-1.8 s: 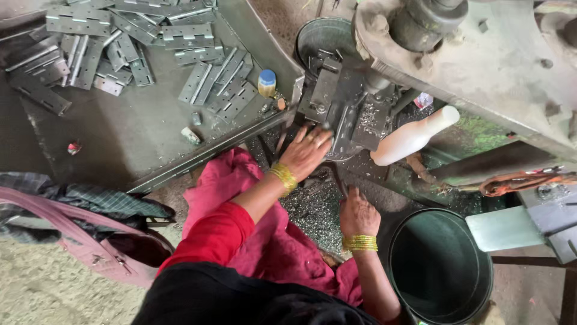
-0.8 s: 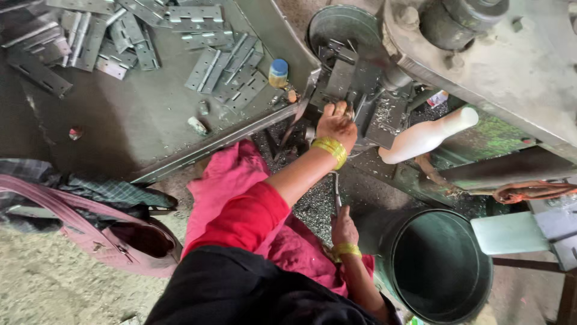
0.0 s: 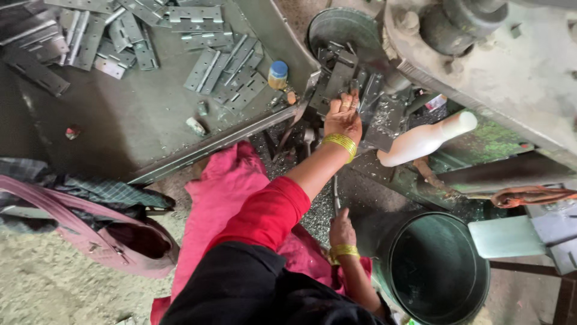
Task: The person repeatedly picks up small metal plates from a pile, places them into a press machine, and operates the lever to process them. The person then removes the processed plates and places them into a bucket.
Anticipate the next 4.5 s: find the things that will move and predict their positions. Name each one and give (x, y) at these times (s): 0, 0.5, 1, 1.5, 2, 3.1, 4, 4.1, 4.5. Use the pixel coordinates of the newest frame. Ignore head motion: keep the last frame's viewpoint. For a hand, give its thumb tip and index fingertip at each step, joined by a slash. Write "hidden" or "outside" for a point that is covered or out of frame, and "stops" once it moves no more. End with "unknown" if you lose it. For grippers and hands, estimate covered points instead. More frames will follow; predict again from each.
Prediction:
steel hinge plate: (366, 90) (363, 83) (360, 82) (360, 82) (360, 82) (369, 62) hidden hidden hidden
steel hinge plate: (207, 70) (207, 70) (207, 70) (200, 56) (348, 125) (355, 99) (365, 79) (368, 74) (355, 118)
metal machine lever: (337, 195) (339, 194) (343, 192) (348, 190) (343, 185) (347, 185) (344, 189) (334, 192) (346, 184)
left hand: (350, 113)/(350, 90) (348, 108)/(347, 95) (336, 115)/(336, 111) (198, 77)/(196, 71) (346, 142)/(355, 125) (342, 128)/(342, 120) (351, 102)/(348, 85) (357, 99)/(355, 81) (335, 147)/(338, 131)
right hand: (336, 216)/(349, 208) (336, 219)/(348, 208) (340, 216)/(349, 213) (347, 210)/(357, 207) (345, 203)/(354, 198) (349, 208)/(356, 205) (343, 215)/(351, 210) (336, 213)/(344, 207) (350, 202)/(357, 192)

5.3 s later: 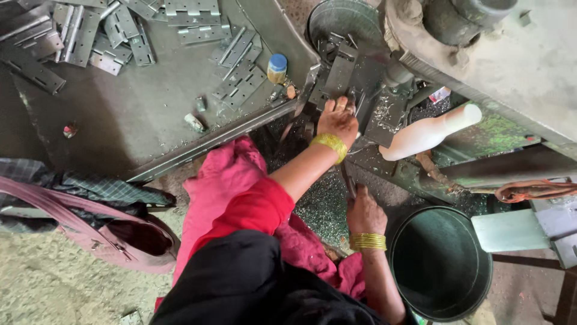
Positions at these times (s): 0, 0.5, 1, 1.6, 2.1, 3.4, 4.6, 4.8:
steel hinge plate: (358, 106) (364, 86) (369, 80) (366, 71) (372, 69) (370, 72) (375, 55) hidden
steel hinge plate: (240, 86) (240, 86) (240, 86) (240, 86) (240, 86) (356, 115) (363, 96) (360, 99)
metal machine lever: (350, 182) (348, 183) (341, 188) (344, 186) (341, 188) (347, 182) (344, 190) (338, 193)
left hand: (349, 124)/(348, 115) (355, 108)/(352, 105) (357, 102)/(357, 79) (352, 96)/(351, 73) (362, 94)/(359, 72) (351, 135)/(363, 129) (347, 124)/(346, 114) (346, 127)/(345, 115)
right hand: (350, 203)/(360, 194) (344, 208)/(353, 204) (341, 209)/(356, 198) (342, 209)/(352, 200) (342, 206)/(353, 198) (347, 200)/(357, 196) (337, 209)/(349, 204) (334, 208)/(349, 198)

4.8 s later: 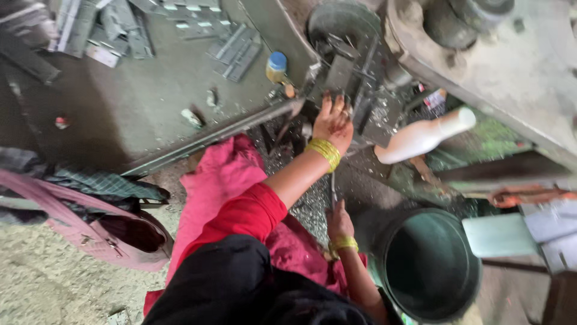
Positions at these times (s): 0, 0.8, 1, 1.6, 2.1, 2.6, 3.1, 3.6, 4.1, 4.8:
steel hinge plate: (358, 98) (368, 72) (367, 71) (378, 94) (353, 110) (362, 108) (354, 86) (356, 91) (359, 89) (366, 77)
metal machine lever: (334, 191) (332, 188) (335, 183) (349, 180) (344, 183) (337, 192) (331, 179) (334, 186) (334, 185) (339, 187)
left hand: (343, 126)/(342, 114) (355, 91)/(354, 77) (356, 91)/(355, 76) (388, 112)/(387, 107) (348, 124)/(345, 118) (340, 121)/(338, 109) (345, 98)/(353, 91) (341, 117)/(341, 96) (340, 115)/(337, 100) (351, 94)/(348, 72)
right hand: (329, 207)/(343, 196) (329, 201)/(343, 195) (329, 202)/(341, 201) (339, 186)/(353, 178) (333, 190)/(350, 180) (328, 204)/(338, 207) (327, 194)/(335, 197) (327, 201)/(337, 206) (325, 202)/(331, 206) (334, 201)/(334, 202)

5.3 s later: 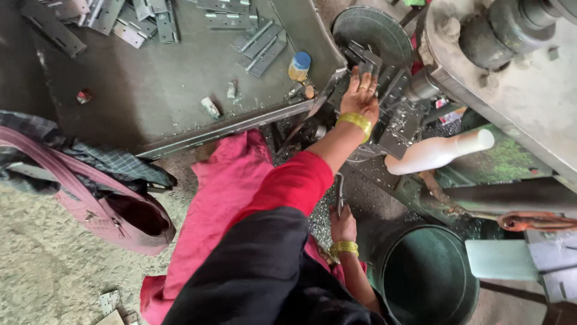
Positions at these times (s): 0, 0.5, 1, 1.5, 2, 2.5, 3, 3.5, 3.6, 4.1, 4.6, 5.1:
steel hinge plate: (390, 87) (404, 84) (404, 84) (404, 84) (404, 84) (397, 80) (402, 75) hidden hidden hidden hidden hidden
steel hinge plate: (256, 38) (256, 38) (261, 49) (393, 74) (383, 121) (374, 117) (383, 108) (388, 91) (390, 86) (393, 83) (399, 123) (375, 124)
metal machine lever: (341, 196) (374, 188) (374, 188) (374, 188) (361, 186) (355, 190) (349, 193) (344, 190) (340, 190) (341, 195) (362, 187) (357, 188)
left hand: (374, 105)/(374, 91) (267, 77)/(247, 53) (244, 60)/(241, 43) (354, 102)/(372, 90) (354, 151)/(363, 132) (347, 128)/(350, 125) (365, 123)/(370, 124) (348, 104)/(345, 94) (360, 108)/(361, 95) (372, 103)/(371, 89) (381, 135)/(393, 125) (348, 151)/(350, 141)
right hand: (334, 208)/(342, 211) (401, 194)/(406, 187) (395, 184)/(402, 179) (396, 188)/(403, 183) (365, 194)/(368, 187) (351, 197)/(359, 193) (341, 206)/(346, 209) (336, 203)/(343, 209) (336, 201)/(343, 209) (329, 208)/(334, 210) (383, 188)/(397, 182) (349, 194)/(362, 189)

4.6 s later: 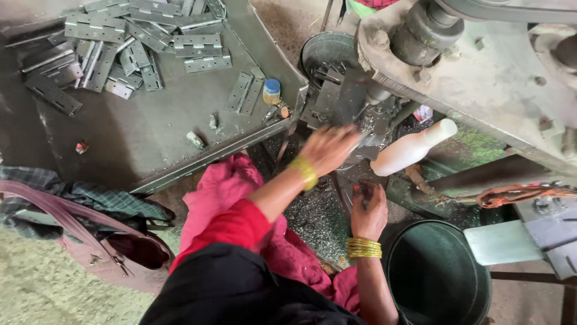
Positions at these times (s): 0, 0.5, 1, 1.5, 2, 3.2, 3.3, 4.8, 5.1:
steel hinge plate: (353, 128) (339, 134) (337, 125) (337, 117) (343, 108) (354, 103) (354, 103) (354, 87) hidden
steel hinge plate: (244, 94) (244, 94) (244, 94) (244, 94) (244, 94) (244, 85) (240, 90) (340, 113) (337, 109)
metal machine lever: (341, 193) (340, 196) (328, 207) (331, 201) (327, 206) (348, 209) (348, 209) (339, 196) (329, 204)
left hand: (349, 143)/(358, 133) (326, 163)/(327, 154) (321, 150)/(323, 139) (331, 136)/(328, 138) (333, 132)/(335, 118) (248, 104)/(240, 96) (242, 104)/(240, 93) (333, 128)/(333, 116) (334, 137)/(335, 125)
right hand: (360, 191)/(371, 183) (333, 202)/(346, 196) (324, 217)/(334, 218) (323, 218)/(331, 222) (325, 218)/(332, 223) (377, 209)/(382, 200) (375, 206)/(381, 198) (333, 211)/(344, 213) (325, 220)/(334, 224)

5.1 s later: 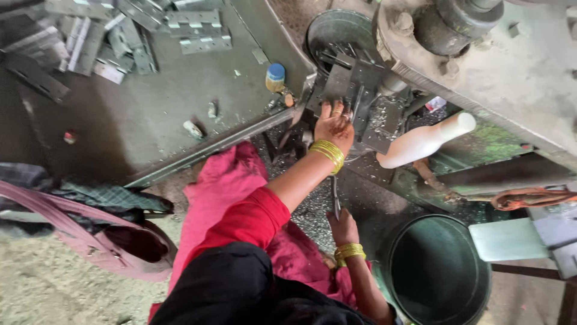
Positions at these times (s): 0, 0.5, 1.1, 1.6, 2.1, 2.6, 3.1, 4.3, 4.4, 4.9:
steel hinge plate: (357, 102) (363, 95) (351, 124) (358, 102) (359, 117) (361, 113) (363, 104) (373, 89) (369, 94) (366, 91)
metal machine lever: (335, 197) (343, 195) (360, 196) (360, 196) (352, 191) (348, 189) (338, 198) (343, 194) (345, 196) (348, 202)
left hand: (345, 127)/(345, 114) (347, 118)/(349, 103) (334, 153)/(344, 134) (356, 127)/(355, 131) (345, 135)/(349, 118) (347, 129)/(345, 121) (349, 126)/(345, 125) (355, 121)/(357, 111) (353, 116)/(353, 103) (333, 122)/(325, 119)
right hand: (330, 212)/(339, 216) (337, 209)/(348, 214) (369, 199)/(380, 189) (366, 190)/(372, 182) (347, 200)/(356, 194) (338, 206)/(348, 209) (337, 205)/(347, 208) (335, 204)/(344, 208) (337, 207)/(347, 209) (351, 222)/(363, 216)

